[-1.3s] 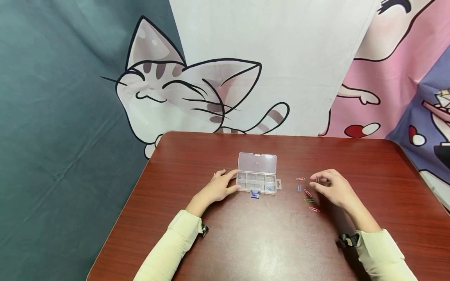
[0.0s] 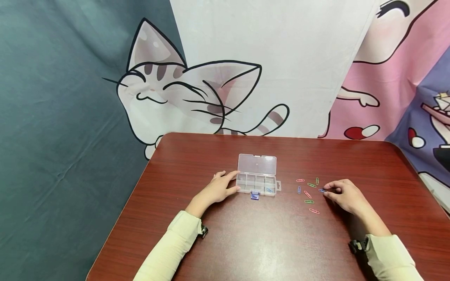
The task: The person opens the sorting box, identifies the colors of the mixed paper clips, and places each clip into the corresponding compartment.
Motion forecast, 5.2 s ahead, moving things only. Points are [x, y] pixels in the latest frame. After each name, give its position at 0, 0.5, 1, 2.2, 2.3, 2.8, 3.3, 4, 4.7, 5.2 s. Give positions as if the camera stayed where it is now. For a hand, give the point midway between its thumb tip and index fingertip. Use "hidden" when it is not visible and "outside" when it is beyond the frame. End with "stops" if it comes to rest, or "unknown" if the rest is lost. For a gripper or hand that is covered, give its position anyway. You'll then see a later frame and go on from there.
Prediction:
blue paper clip: [321, 190] [322, 191] [322, 191] [322, 189] [321, 188] [312, 186] [304, 183] [292, 180] [281, 181] [274, 182]
right hand: [325, 193] [327, 194] [327, 195] [328, 195] [326, 194] [317, 190] [309, 187] [297, 184] [286, 184] [278, 185]

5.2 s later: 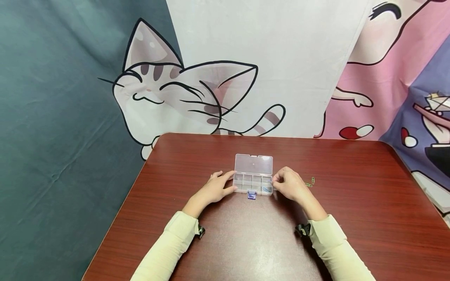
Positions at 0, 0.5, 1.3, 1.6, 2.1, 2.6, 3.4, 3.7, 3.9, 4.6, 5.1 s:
right hand: [275, 185] [272, 186] [270, 187] [272, 184] [282, 181] [293, 181] [299, 189] [299, 190] stops

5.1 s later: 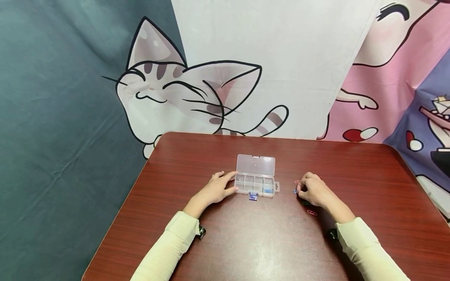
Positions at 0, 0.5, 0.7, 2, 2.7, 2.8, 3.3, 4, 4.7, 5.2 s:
blue paper clip: [295, 191] [292, 189] [289, 187] [270, 186] [268, 188] stops
right hand: [301, 194] [298, 191] [294, 190] [276, 188] stops

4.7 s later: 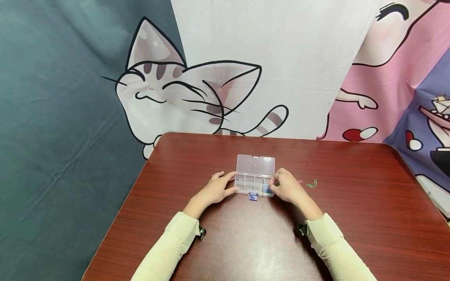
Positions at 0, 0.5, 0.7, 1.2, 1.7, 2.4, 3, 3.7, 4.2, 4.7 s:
right hand: [273, 188] [273, 187] [275, 186] [280, 185] [286, 185] [296, 186] [306, 185] [316, 184] stops

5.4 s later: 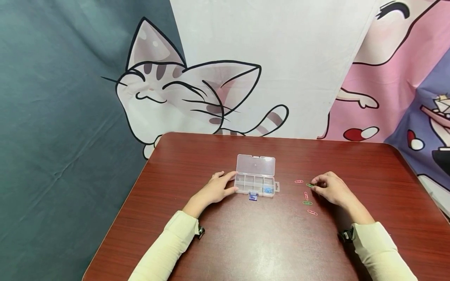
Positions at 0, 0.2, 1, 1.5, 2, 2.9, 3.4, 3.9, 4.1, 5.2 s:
green paper clip: [310, 186] [310, 186] [310, 186] [310, 186] [309, 186] [306, 186] [299, 185] [289, 184] [286, 183] [274, 183]
right hand: [313, 188] [313, 189] [314, 190] [315, 191] [316, 190] [311, 189] [304, 188] [294, 188] [291, 187] [279, 187]

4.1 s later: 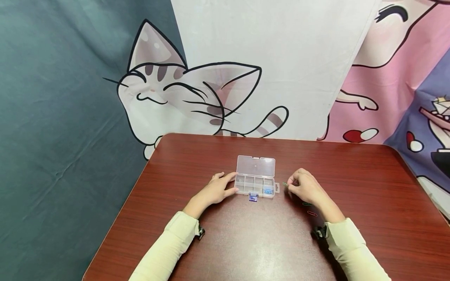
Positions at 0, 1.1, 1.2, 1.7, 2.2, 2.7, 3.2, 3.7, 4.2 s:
green paper clip: [286, 184] [274, 184] [274, 184] [271, 184] [267, 185] [262, 186] [260, 186] stops
right hand: [291, 188] [279, 188] [279, 188] [275, 187] [271, 188] [266, 188] [263, 188] stops

